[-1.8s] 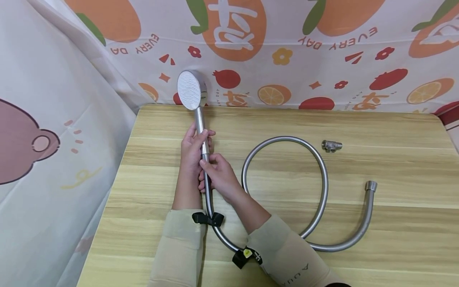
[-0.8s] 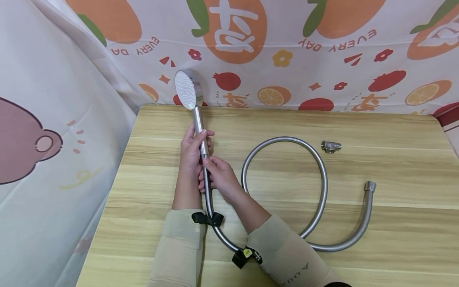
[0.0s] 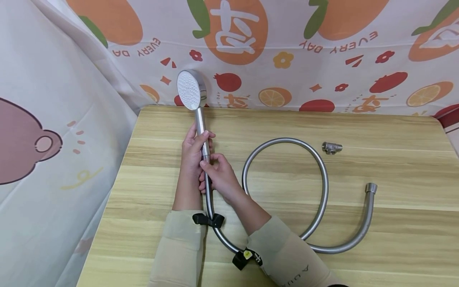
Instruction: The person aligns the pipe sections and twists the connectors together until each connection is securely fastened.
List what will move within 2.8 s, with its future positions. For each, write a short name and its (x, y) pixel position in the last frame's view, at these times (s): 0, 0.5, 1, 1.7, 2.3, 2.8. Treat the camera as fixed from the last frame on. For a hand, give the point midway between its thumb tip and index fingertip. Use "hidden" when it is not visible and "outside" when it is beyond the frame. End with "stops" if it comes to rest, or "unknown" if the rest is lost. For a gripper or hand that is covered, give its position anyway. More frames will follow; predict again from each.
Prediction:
chrome shower head with white face: (197, 108) (198, 108) (198, 107) (201, 119) (201, 132) (199, 138)
left hand: (192, 123) (192, 124) (192, 123) (192, 130) (187, 148) (191, 157)
right hand: (190, 160) (189, 160) (189, 162) (205, 172) (362, 168) (356, 184)

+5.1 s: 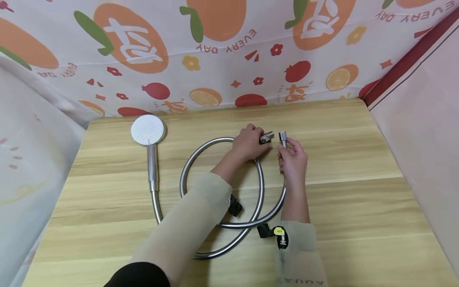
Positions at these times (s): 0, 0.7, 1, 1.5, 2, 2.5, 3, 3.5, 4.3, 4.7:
flexible metal shower hose: (222, 140) (221, 142) (221, 141) (218, 143) (210, 145) (190, 156) stops
small metal angle valve: (266, 137) (270, 167) (270, 166) (259, 141) (230, 150) (220, 144) (221, 144) (219, 144) stops
left hand: (255, 140) (255, 147) (263, 169) (250, 142) (217, 143) (200, 135) (203, 134) (204, 135) (206, 137) (207, 137)
right hand: (269, 141) (268, 141) (268, 140) (268, 141) (262, 145) (226, 144) (217, 150) stops

